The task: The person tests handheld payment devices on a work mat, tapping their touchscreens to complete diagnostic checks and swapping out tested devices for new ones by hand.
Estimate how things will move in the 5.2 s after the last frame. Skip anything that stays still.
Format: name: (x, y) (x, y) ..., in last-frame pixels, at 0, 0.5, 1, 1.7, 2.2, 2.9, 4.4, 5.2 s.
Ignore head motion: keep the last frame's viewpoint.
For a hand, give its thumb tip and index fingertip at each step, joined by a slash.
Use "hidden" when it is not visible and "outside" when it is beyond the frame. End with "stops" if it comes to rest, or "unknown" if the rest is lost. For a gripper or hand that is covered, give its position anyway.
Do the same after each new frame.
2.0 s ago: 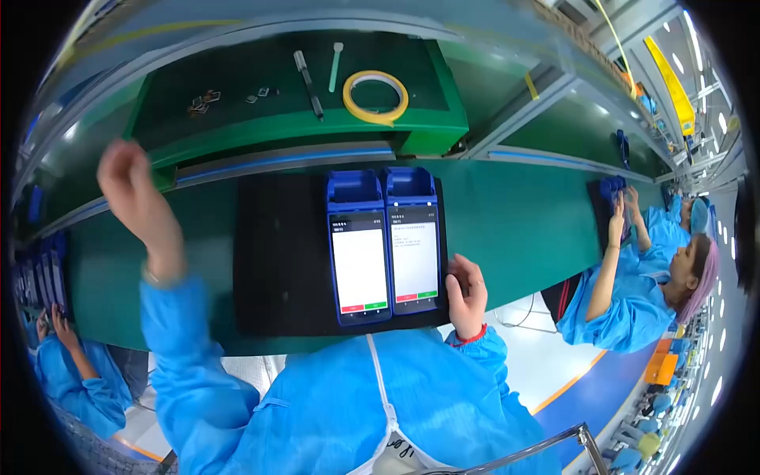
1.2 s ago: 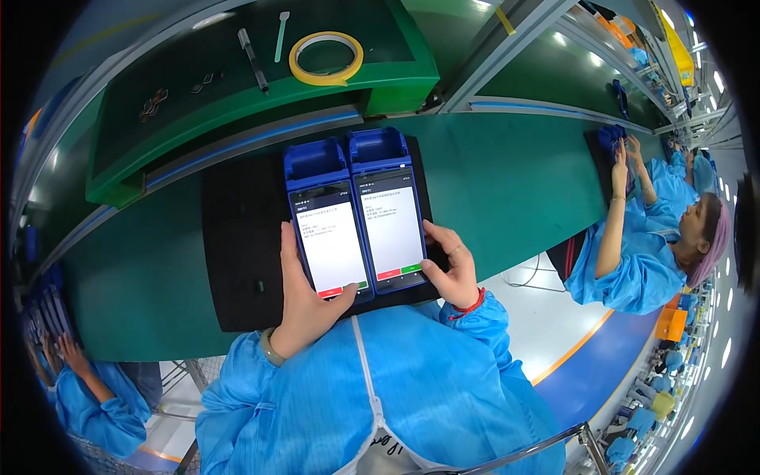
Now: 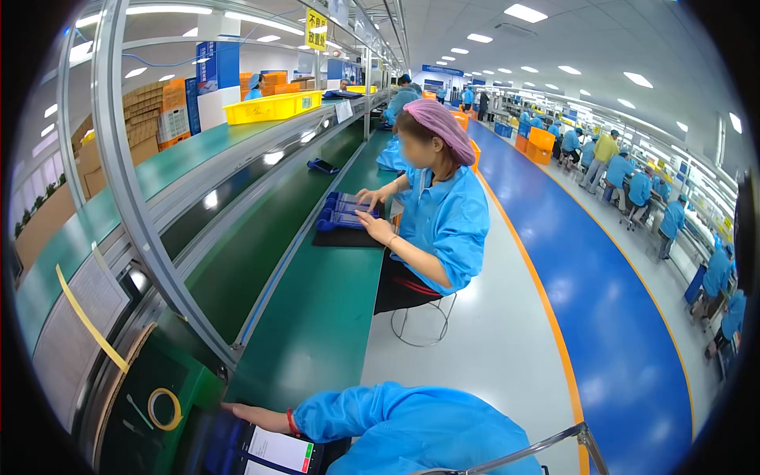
left hand: outside outside outside/(187, 473) outside outside outside stops
right hand: (233, 403)/(219, 400) (231, 412)/(217, 405) (217, 416)/(209, 407) (220, 397)/(215, 398) (237, 400)/(230, 406) (321, 455)/(301, 444) (321, 461)/(306, 457) (322, 449)/(303, 442)

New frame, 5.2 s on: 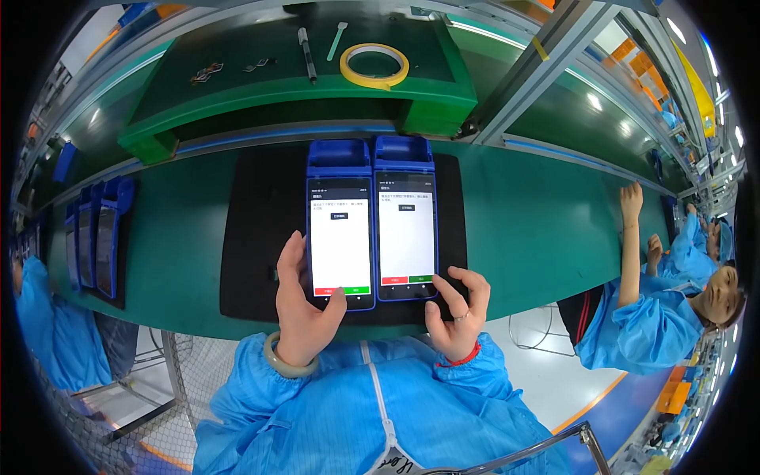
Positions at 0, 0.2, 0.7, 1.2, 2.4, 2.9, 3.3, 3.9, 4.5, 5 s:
left hand: (336, 290)/(299, 235) (328, 292)/(296, 236) (318, 293)/(291, 236) (311, 300)/(290, 234) (311, 298)/(290, 232) (308, 309)/(289, 227) (314, 309)/(290, 227) (319, 298)/(289, 226) (178, 248)/(179, 219) (139, 239)/(136, 237)
right hand: (429, 303)/(435, 280) (429, 302)/(436, 281) (430, 301)/(436, 282) (401, 312)/(410, 278) (412, 307)/(434, 274) (401, 316)/(415, 282) (388, 326)/(399, 287) (414, 317)/(432, 287) (442, 299)/(448, 284) (459, 293)/(455, 279)

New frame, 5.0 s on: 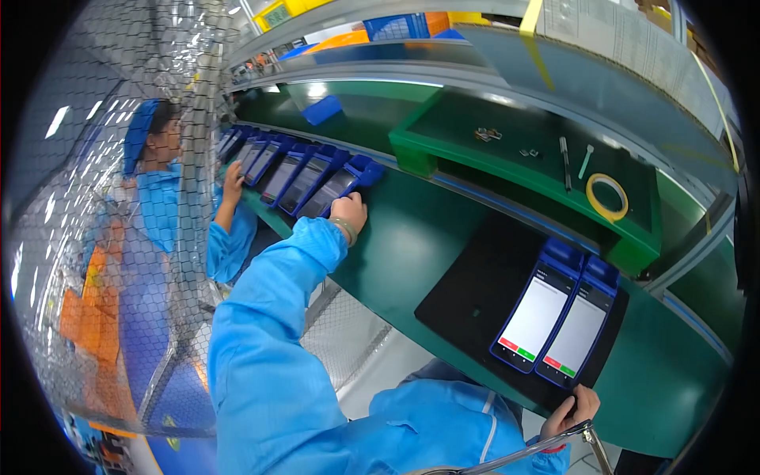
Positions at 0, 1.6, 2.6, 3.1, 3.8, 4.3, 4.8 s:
blue handheld payment terminal: (537, 306) (561, 300) (700, 373) (700, 373) (700, 373) hidden hidden
blue handheld payment terminal: (579, 323) (608, 314) (709, 375) (709, 375) (709, 375) hidden hidden
black work mat: (522, 309) (557, 309) (688, 369) stops
blue handheld payment terminal: (285, 175) (306, 209) (384, 261) (475, 299) (502, 297) stops
blue handheld payment terminal: (311, 179) (343, 223) (440, 281) (547, 316) stops
blue handheld payment terminal: (338, 189) (386, 249) (506, 309) (598, 348) stops
black work mat: (316, 190) (354, 239) (447, 294) (527, 323) stops
left hand: (353, 213)/(351, 210) (322, 177)/(320, 179) (363, 234)/(369, 220) (454, 251)/(455, 231) (484, 243)/(491, 234) (468, 318)/(474, 261) (451, 342)/(459, 271)
right hand: (573, 401)/(579, 388) (595, 366)/(617, 348) unknown

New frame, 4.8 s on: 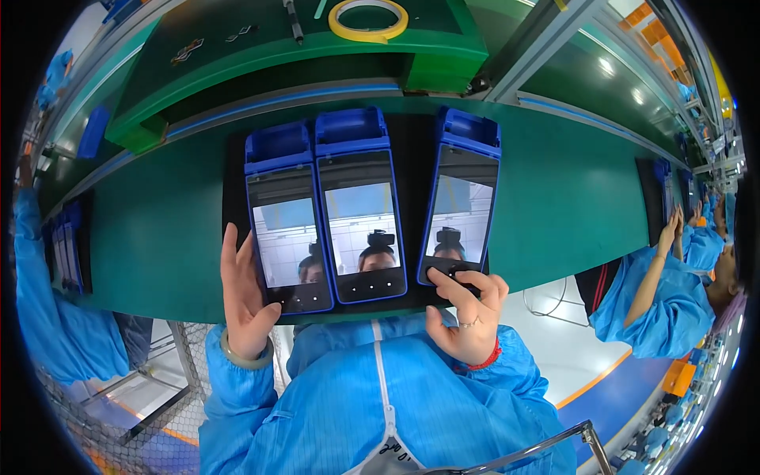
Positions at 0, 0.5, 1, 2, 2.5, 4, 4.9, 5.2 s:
blue handheld payment terminal: (461, 202) (461, 202) (467, 198) (440, 206) stops
left hand: (277, 308)/(231, 225) (287, 303)/(244, 218) (268, 235)/(249, 186) (305, 285)/(248, 215) (289, 283)/(239, 221) outside outside (342, 467)/(369, 450)
right hand: (435, 308)/(443, 295) (397, 318)/(397, 300) (515, 182)/(505, 157) (452, 283)/(448, 262) (452, 293)/(447, 273) (504, 253)/(503, 238) stops

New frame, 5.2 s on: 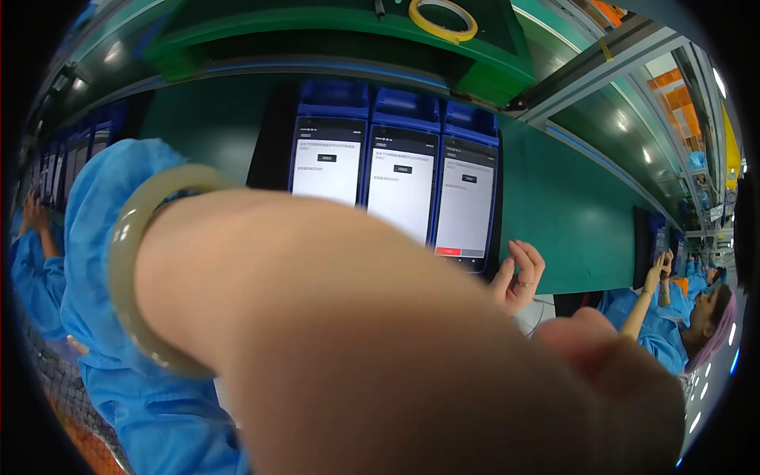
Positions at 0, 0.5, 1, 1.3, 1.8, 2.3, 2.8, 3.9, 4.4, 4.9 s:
left hand: (409, 414)/(451, 384) (522, 411)/(556, 388) (404, 416)/(442, 408) (509, 400)/(543, 390) unknown
right hand: (509, 261)/(509, 247) (511, 261)/(510, 247) (512, 261)/(511, 247) (512, 261)/(511, 248) (501, 259)/(503, 248) (494, 250)/(501, 239) (494, 249)/(501, 241) (498, 256)/(499, 248) (504, 261)/(504, 252) (457, 302)/(457, 289)

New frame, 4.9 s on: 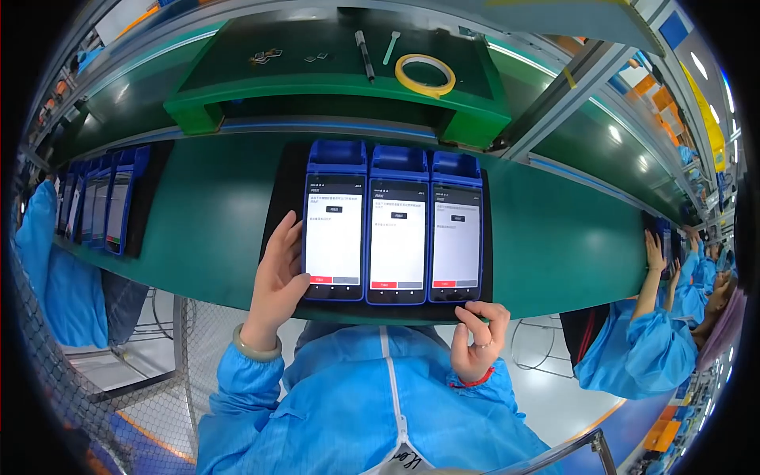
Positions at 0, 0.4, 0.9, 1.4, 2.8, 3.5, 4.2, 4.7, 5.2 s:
blue handheld payment terminal: (90, 204) (90, 204) (90, 204) (90, 204) (90, 204) (90, 204) (90, 204) (134, 201) (134, 207)
blue handheld payment terminal: (102, 203) (102, 203) (102, 203) (102, 203) (102, 203) (102, 203) (102, 203) (159, 201) (159, 209)
blue handheld payment terminal: (121, 203) (121, 203) (121, 203) (121, 203) (121, 203) (121, 203) (121, 203) (203, 198) (191, 213)
black work mat: (122, 205) (122, 205) (122, 205) (122, 205) (122, 205) (122, 205) (122, 197) (190, 204) (185, 216)
right hand: (459, 325)/(457, 312) (434, 327)/(430, 311) (428, 310)/(426, 293) (466, 301)/(471, 280) (406, 322)/(405, 300) (527, 282)/(535, 266) (525, 282)/(530, 269) (533, 280)/(536, 271) (515, 282)/(517, 275)

